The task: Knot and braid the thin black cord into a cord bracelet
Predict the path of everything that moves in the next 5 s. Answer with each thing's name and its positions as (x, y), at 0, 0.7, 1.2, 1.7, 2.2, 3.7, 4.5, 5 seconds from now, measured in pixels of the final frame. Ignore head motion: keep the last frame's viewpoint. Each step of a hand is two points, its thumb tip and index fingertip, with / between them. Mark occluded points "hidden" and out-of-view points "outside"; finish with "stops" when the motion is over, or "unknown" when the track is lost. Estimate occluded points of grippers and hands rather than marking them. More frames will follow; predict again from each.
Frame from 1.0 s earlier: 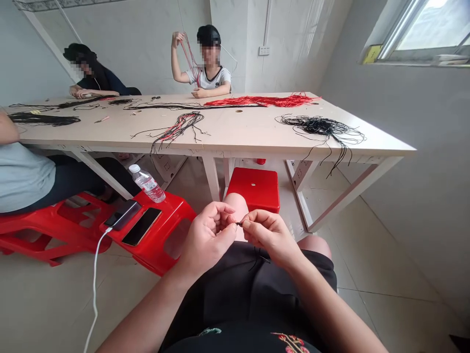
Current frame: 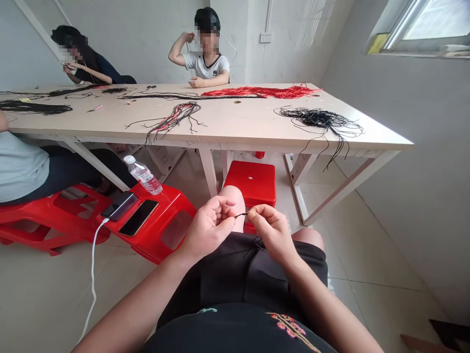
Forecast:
thin black cord: (241, 215) (234, 197) (233, 194) (236, 195) (236, 204) (231, 233) (232, 231) (244, 210)
left hand: (235, 218)/(235, 206) (193, 197)/(191, 188) (186, 194)/(185, 189) (187, 198)/(191, 192) (193, 204)/(197, 206) (227, 236)/(235, 233) (228, 232)/(230, 229) (240, 214)/(238, 211)
right hand: (249, 212)/(250, 220) (275, 196)/(274, 203) (282, 195)/(280, 199) (284, 193)/(282, 198) (283, 202)/(280, 206) (239, 235)/(237, 241) (238, 228)/(236, 236) (253, 207)/(253, 215)

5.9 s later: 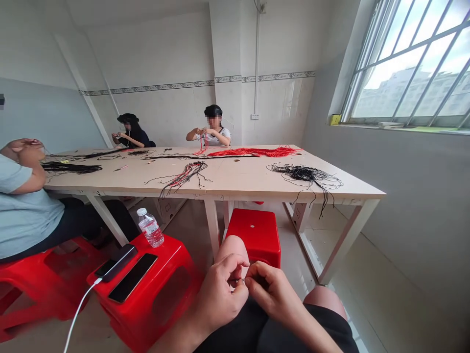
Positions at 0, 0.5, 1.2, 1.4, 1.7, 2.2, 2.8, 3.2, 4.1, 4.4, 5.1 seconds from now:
thin black cord: (243, 279) (243, 279) (256, 270) (258, 266) (256, 268) (252, 268) (252, 273) (250, 270) (238, 271) (242, 275) (250, 271)
left hand: (241, 284)/(249, 273) (244, 282)/(244, 279) (252, 274)/(253, 261) (254, 270)/(253, 256) (254, 268)/(254, 253) (251, 270)/(252, 260) (251, 275)/(257, 267) (250, 272)/(253, 271) (212, 269)/(213, 264) (216, 275)/(220, 271) (223, 274)/(226, 274)
right hand: (248, 281)/(248, 289) (247, 279)/(249, 288) (259, 267)/(264, 278) (263, 262)/(267, 271) (259, 265)/(265, 275) (255, 270)/(258, 276) (256, 274)/(262, 285) (254, 273)/(256, 282) (265, 270)/(270, 281) (266, 272)/(271, 282) (275, 267)/(280, 278)

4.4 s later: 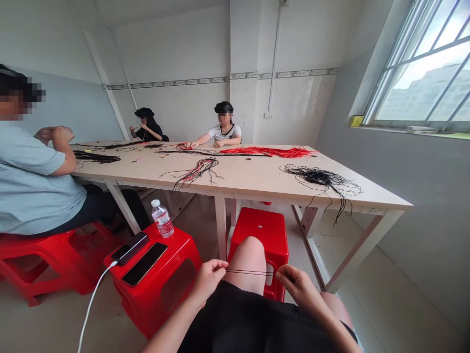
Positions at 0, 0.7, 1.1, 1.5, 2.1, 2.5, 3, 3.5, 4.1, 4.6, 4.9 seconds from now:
thin black cord: (250, 273) (259, 270) (260, 268) (256, 270) (257, 263) (254, 265) (249, 268) (252, 264) (259, 261) stops
left hand: (225, 270)/(229, 266) (232, 269)/(235, 270) (238, 270)/(238, 266) (247, 264)/(249, 260) (257, 263)/(258, 265) (249, 266)/(252, 270) (246, 268)/(248, 272) (245, 267)/(245, 269) (244, 264)/(243, 266) (249, 262)/(247, 264) (258, 262)/(255, 266)
right hand: (276, 273)/(280, 284) (285, 269)/(290, 280) (287, 263)/(291, 271) (289, 264)/(285, 254) (259, 264)/(258, 271) (258, 264)/(256, 269) (254, 265)/(250, 270) (259, 262)/(258, 268) (276, 259)/(276, 266) (287, 259)/(286, 264) (268, 261)/(264, 251)

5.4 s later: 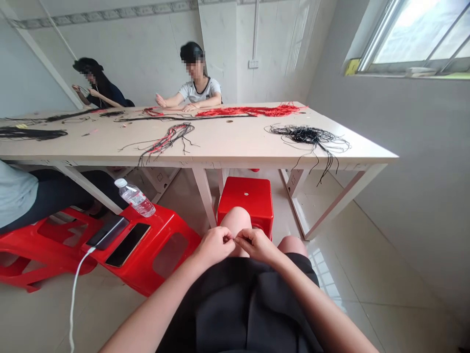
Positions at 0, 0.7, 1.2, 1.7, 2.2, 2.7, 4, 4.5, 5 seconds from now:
thin black cord: (235, 239) (231, 241) (240, 231) (241, 231) (241, 233) (228, 236) (227, 237) (228, 238) (228, 242)
left hand: (232, 242)/(233, 246) (226, 243)/(226, 247) (222, 239)/(223, 241) (222, 238)/(222, 241) (231, 234)/(231, 239) (223, 238)/(222, 242) (223, 238)/(221, 241) (223, 239)/(221, 241) (221, 246)/(220, 248)
right hand: (238, 240)/(238, 246) (235, 240)/(235, 246) (261, 228)/(262, 234) (268, 224)/(269, 231) (262, 220)/(258, 217) (229, 241)/(233, 223) (227, 240)/(232, 221) (227, 241)/(232, 223) (224, 252)/(236, 230)

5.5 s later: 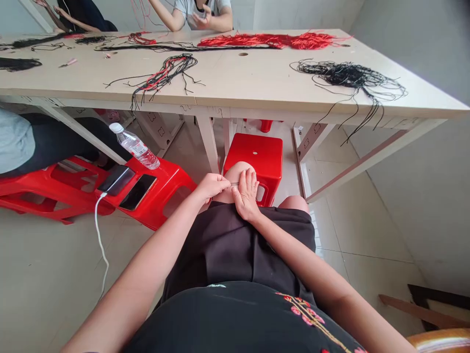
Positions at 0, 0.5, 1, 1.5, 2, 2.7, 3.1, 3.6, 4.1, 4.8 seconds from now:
thin black cord: (234, 183) (235, 180) (238, 176) (237, 171) stops
left hand: (228, 187)/(227, 189) (229, 182)/(227, 184) (232, 177)/(228, 179) (232, 173)/(227, 174) (232, 173)/(228, 175) (231, 172)/(229, 174) (230, 169)/(229, 171) stops
right hand: (233, 189)/(242, 171) (240, 166)/(246, 156) (244, 148)/(251, 142) (242, 143)/(250, 139) (244, 140)/(248, 139) (247, 138)/(246, 138) stops

